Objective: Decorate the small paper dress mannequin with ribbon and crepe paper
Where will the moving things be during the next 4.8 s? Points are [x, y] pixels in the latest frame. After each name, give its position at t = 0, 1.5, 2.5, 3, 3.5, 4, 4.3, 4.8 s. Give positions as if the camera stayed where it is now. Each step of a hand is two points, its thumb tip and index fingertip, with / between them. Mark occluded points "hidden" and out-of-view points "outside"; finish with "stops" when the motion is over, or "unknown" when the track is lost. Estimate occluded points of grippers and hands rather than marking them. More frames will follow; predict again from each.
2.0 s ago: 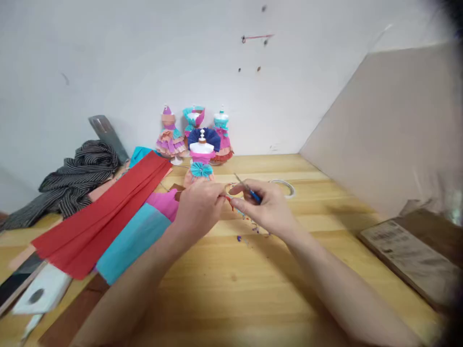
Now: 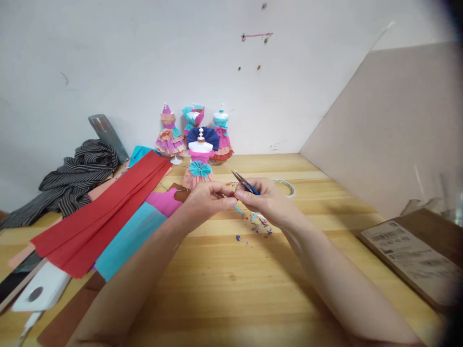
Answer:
blue thread snips: [245, 183] [243, 185] [241, 186] [247, 181] [247, 181] [258, 173] [266, 170] [288, 159]
thin red ribbon strip: hidden [228, 197] [230, 196] [228, 189] [230, 189] [231, 188] [234, 185] [248, 180]
left hand: [238, 201]/[235, 201] [228, 191]/[224, 197] [237, 191]/[236, 192] [227, 189]/[221, 192] [238, 202]/[231, 197] [226, 198]/[218, 203] [219, 202]/[217, 204] [223, 203]/[220, 205]
right hand: [233, 192]/[242, 202] [234, 199]/[235, 200] [221, 198]/[227, 200] [230, 192]/[233, 192] [231, 190]/[232, 192] [242, 181]/[248, 186] [250, 176]/[255, 180] [268, 167]/[277, 173]

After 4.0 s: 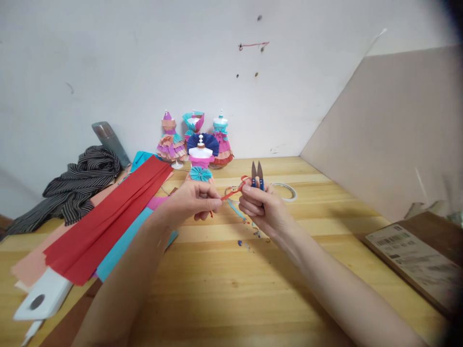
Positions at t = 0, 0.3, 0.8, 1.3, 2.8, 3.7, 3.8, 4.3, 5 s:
blue thread snips: [258, 178] [266, 174] [287, 164] [278, 173] [218, 249] stops
thin red ribbon strip: [231, 193] [235, 190] [248, 185] [251, 197] [203, 202] [201, 169] stops
right hand: [242, 186]/[248, 190] [250, 181]/[255, 185] [268, 172]/[277, 178] [257, 184]/[263, 187] [201, 201]/[204, 202] [215, 169]/[211, 172] stops

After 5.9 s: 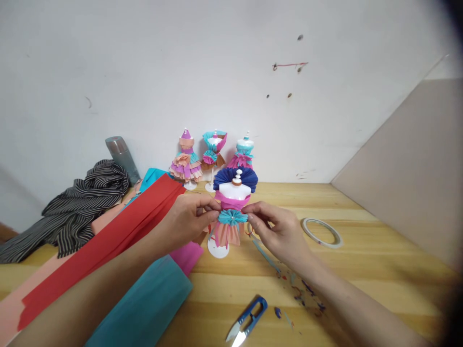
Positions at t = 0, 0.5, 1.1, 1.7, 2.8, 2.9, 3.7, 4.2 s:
thin red ribbon strip: [232, 210] [220, 212] [218, 215] [217, 217] [213, 219] [214, 219] [238, 234] [212, 229]
left hand: [219, 214]/[220, 217] [218, 215]/[218, 218] [219, 221]/[213, 221] [215, 224]/[212, 230] [209, 230]/[209, 235] [207, 230]/[207, 234] [203, 218]/[200, 202] [216, 251]/[214, 247]
right hand: [249, 214]/[241, 215] [246, 217]/[241, 220] [239, 226]/[242, 229] [239, 225]/[242, 230] [237, 231]/[241, 231] [238, 232]/[241, 232] [238, 241]/[240, 241] [238, 260]/[241, 260]

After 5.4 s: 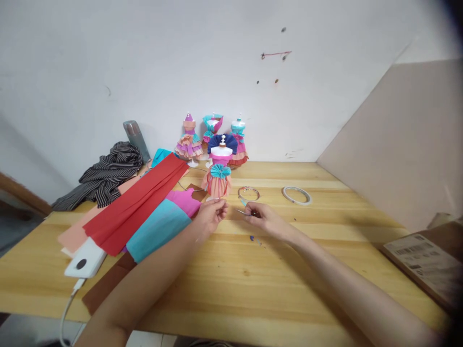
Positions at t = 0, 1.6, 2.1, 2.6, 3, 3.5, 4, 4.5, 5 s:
blue thread snips: [247, 212] [249, 192] [240, 187] [243, 186] [242, 188] [247, 191] [243, 188] [243, 188] [254, 193]
thin red ribbon strip: hidden [209, 184] [224, 189] [225, 187] [227, 184] [229, 183] [230, 183] [231, 183] [231, 187]
right hand: [246, 218]/[250, 219] [232, 195]/[239, 198] [226, 187]/[229, 187] [227, 187]/[232, 190] [230, 192]/[234, 193] [243, 195]/[241, 191] [242, 192]/[238, 188] [241, 191]/[238, 190] [244, 195]/[244, 188]

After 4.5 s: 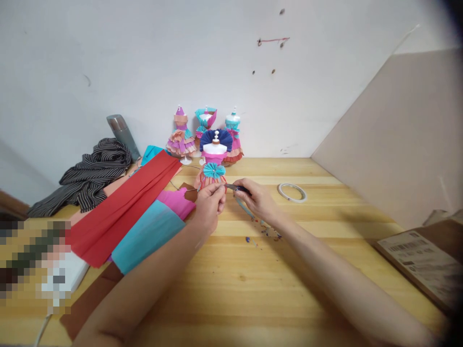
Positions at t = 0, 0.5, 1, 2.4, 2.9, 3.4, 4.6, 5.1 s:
blue thread snips: [237, 188] [249, 192] hidden [235, 184] [236, 183] [236, 179] [234, 180] [229, 191]
thin red ribbon strip: [224, 183] [225, 187] [223, 185] [220, 181] [221, 182] [220, 178] [203, 181] [202, 184]
left hand: [228, 184]/[224, 195] [230, 196]/[227, 206] [219, 207]/[217, 204] [189, 176]/[190, 173] [200, 176]/[202, 177] [200, 177]/[201, 175] [198, 188]/[198, 188] [201, 191]/[204, 194]

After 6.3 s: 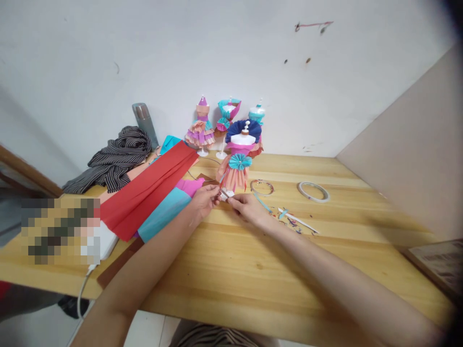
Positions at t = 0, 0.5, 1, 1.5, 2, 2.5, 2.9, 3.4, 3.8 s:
blue thread snips: [229, 197] [228, 194] [227, 192] [259, 204] [264, 193] [262, 189] [259, 190] [289, 187] [306, 189]
thin red ribbon strip: [222, 177] [222, 177] [222, 177] [225, 174] [246, 181] [246, 181] [245, 181] [246, 176] [246, 176]
left hand: [222, 188]/[220, 189] [222, 185]/[217, 189] [222, 187]/[219, 190] [237, 201]/[235, 201] [251, 190]/[249, 192] [252, 191]/[249, 193] [252, 192]/[249, 195] [285, 203]/[280, 212] [307, 221]/[305, 215]
right hand: [225, 199]/[232, 209] [226, 197]/[234, 209] [224, 195]/[230, 203] [256, 211]/[261, 217] [264, 198]/[278, 203] [257, 195]/[271, 197] [257, 196]/[266, 199] [291, 191]/[287, 195] [310, 193]/[304, 198]

